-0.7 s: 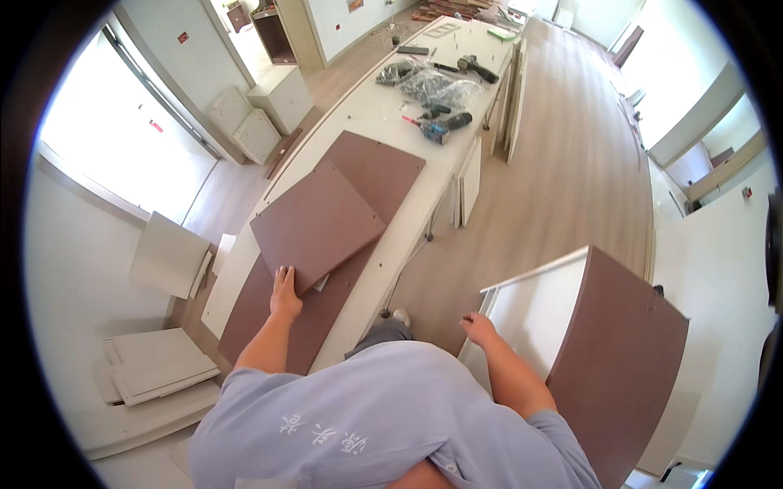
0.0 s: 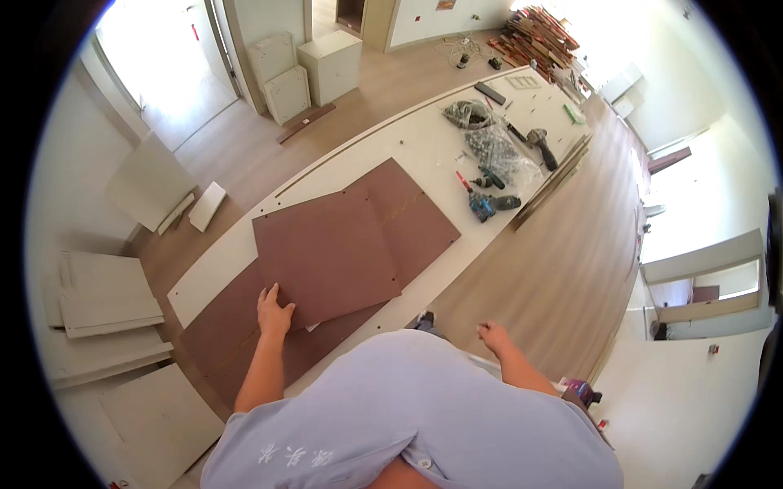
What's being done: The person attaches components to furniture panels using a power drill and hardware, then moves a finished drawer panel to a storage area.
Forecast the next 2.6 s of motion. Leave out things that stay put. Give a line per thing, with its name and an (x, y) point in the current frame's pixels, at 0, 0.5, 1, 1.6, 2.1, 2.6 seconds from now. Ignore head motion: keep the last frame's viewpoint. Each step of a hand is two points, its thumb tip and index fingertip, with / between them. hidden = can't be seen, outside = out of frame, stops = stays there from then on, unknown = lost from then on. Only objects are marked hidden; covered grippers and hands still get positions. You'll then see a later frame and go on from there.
small square brown panel: (325, 256) (329, 255) (342, 251) stops
left hand: (292, 308)/(274, 285) (302, 320)/(286, 294) (358, 298)/(314, 279) (361, 294)/(321, 276) (359, 296)/(322, 279) unknown
right hand: (477, 329)/(479, 326) (529, 203)/(529, 198) (501, 196)/(495, 190) (498, 191)/(501, 194) (491, 195)/(487, 189) (491, 188)/(489, 186)

